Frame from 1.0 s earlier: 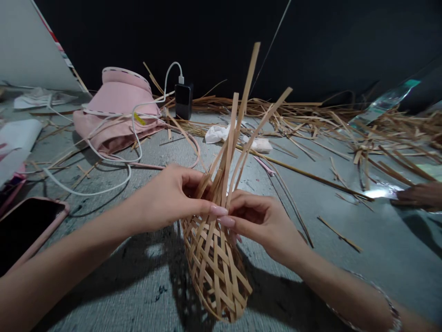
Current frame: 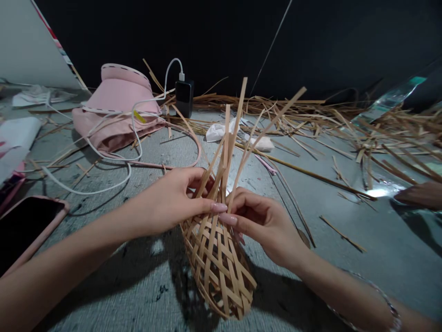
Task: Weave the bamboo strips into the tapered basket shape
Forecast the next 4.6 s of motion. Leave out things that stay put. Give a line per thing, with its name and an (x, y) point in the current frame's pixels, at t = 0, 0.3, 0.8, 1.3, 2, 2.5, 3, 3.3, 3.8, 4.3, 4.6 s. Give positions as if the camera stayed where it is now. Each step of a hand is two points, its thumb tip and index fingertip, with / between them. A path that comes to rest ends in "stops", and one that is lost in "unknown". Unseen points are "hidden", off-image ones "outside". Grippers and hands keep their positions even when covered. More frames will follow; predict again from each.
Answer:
left hand: (220, 208)/(221, 199) (224, 221)/(215, 218) (226, 213)/(220, 214) (230, 215)/(224, 215) (226, 220)/(211, 222) (224, 222)/(222, 224) (225, 222)/(216, 224) (229, 224)/(213, 226) (229, 224)/(216, 224) (226, 223)/(219, 224) (229, 223)/(220, 225)
right hand: (220, 217)/(227, 221) (219, 221)/(229, 224) (221, 215)/(231, 220) (221, 220)/(231, 222) (225, 226)/(236, 232) (220, 230)/(232, 230) (223, 226)/(234, 232) (221, 233)/(234, 231) (222, 230)/(234, 233) (221, 228)/(233, 232) (222, 223)/(232, 230)

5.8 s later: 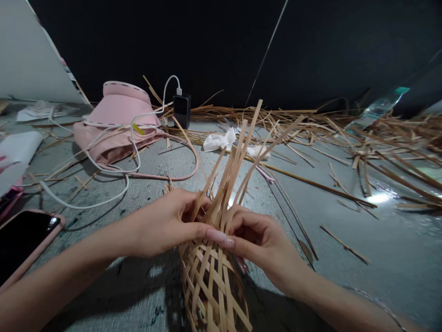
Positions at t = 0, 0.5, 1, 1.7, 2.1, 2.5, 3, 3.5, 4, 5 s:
left hand: (227, 241)/(221, 241) (226, 241)/(221, 241) (224, 242)/(221, 242) (226, 241)/(221, 241) (226, 241)/(219, 241) (227, 242)/(217, 240) (226, 243)/(217, 241) (225, 240)/(211, 237) (228, 242)/(216, 240) (226, 238)/(214, 238)

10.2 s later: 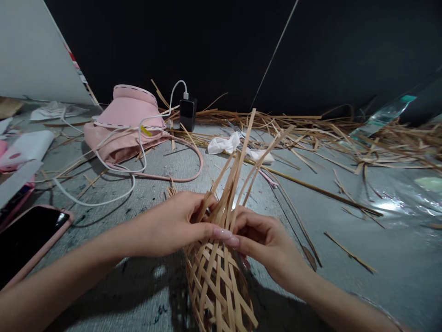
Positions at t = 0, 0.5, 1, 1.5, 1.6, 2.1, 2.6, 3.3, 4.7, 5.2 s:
partly woven bamboo basket: (217, 268) (217, 267) (217, 267) (216, 268) (216, 268) (218, 269) (219, 271) (215, 265) (213, 257) (213, 257)
left hand: (232, 236)/(219, 235) (233, 237)/(214, 235) (234, 237)/(220, 236) (232, 237)/(218, 237) (233, 235)/(216, 236) (234, 238)/(220, 236) (233, 242)/(224, 238) (233, 229)/(221, 234) (228, 228)/(231, 225) (231, 230)/(231, 228)
right hand: (223, 239)/(231, 244) (222, 242)/(231, 246) (222, 242)/(231, 244) (223, 240)/(231, 244) (223, 239)/(231, 245) (222, 237)/(232, 244) (220, 237)/(231, 246) (219, 235)/(232, 239) (220, 234)/(232, 228) (229, 227)/(243, 216)

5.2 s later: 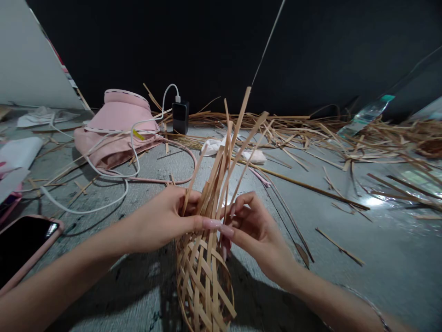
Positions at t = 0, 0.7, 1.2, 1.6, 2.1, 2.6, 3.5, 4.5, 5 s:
left hand: (222, 231)/(222, 229) (221, 230)/(217, 226) (221, 227)/(208, 226) (223, 224)/(222, 225) (224, 224)/(229, 220) (218, 222)/(223, 221) (225, 222)/(218, 218) (222, 222)/(214, 222) (222, 225)/(219, 219)
right hand: (219, 229)/(234, 217) (215, 231)/(211, 239) (212, 234)/(208, 237) (215, 230)/(200, 234) (215, 228)/(210, 224) (221, 229)/(217, 228) (225, 229)/(229, 231) (227, 222)/(229, 225) (231, 214)/(235, 206)

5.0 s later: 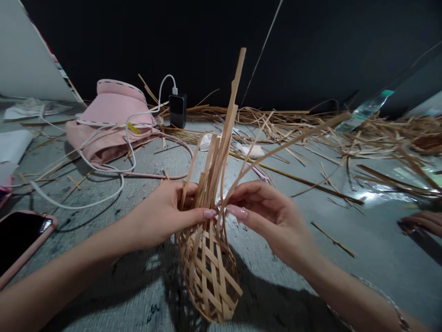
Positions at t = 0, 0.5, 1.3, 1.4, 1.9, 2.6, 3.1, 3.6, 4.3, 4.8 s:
partly woven bamboo basket: (207, 251) (208, 254) (210, 258) (210, 259) (208, 260) (208, 257) stops
left hand: (219, 219)/(216, 213) (220, 223)/(219, 216) (220, 228)/(216, 222) (221, 229)/(215, 223) (224, 225)/(216, 222) (224, 221)/(215, 220) (223, 223)/(219, 220) (223, 222)/(217, 220) stops
right hand: (228, 208)/(232, 199) (227, 211)/(231, 197) (218, 220)/(236, 209) (219, 216)/(227, 209) (220, 219)/(221, 218) (221, 212)/(231, 213) (222, 208)/(223, 202) (220, 208)/(226, 206) (215, 228)/(235, 213) (218, 224)/(230, 217)

